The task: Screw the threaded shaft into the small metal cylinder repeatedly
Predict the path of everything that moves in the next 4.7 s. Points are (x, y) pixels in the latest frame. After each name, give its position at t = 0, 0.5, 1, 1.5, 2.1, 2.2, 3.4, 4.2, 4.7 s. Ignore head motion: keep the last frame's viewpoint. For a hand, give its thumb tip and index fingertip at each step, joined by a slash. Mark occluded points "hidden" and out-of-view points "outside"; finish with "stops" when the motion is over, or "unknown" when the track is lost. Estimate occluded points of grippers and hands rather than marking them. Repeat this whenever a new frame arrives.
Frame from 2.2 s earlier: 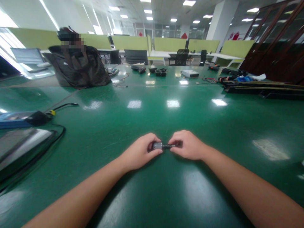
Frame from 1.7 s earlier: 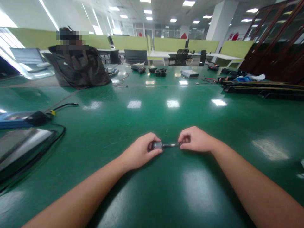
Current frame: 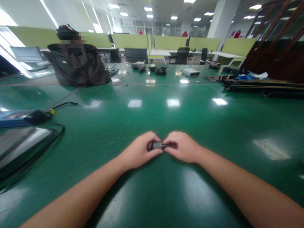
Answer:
right hand: (165, 149)/(164, 148) (167, 149)/(164, 149) (168, 150)/(165, 149) (169, 150)/(168, 149) (173, 149)/(172, 147) (174, 149)/(172, 147) (168, 149)/(166, 147) stops

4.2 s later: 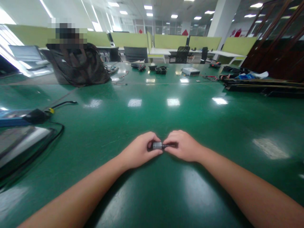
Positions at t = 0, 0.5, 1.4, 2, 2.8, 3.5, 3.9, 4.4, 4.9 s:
right hand: (165, 150)/(163, 148) (167, 149)/(164, 148) (168, 150)/(167, 149) (171, 149)/(169, 148) (169, 149)/(168, 148) (165, 149)/(163, 148) stops

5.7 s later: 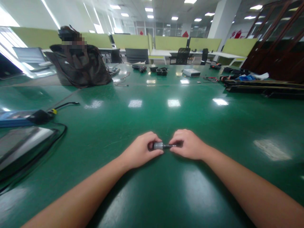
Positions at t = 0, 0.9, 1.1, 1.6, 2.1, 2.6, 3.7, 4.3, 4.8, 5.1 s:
right hand: (171, 150)/(170, 148) (170, 149)/(168, 145) (170, 151)/(165, 146) (169, 149)/(165, 146) (169, 149)/(165, 147) (171, 149)/(166, 148) (174, 150)/(172, 148) (180, 148)/(178, 146) (168, 150)/(164, 146) (169, 149)/(166, 147)

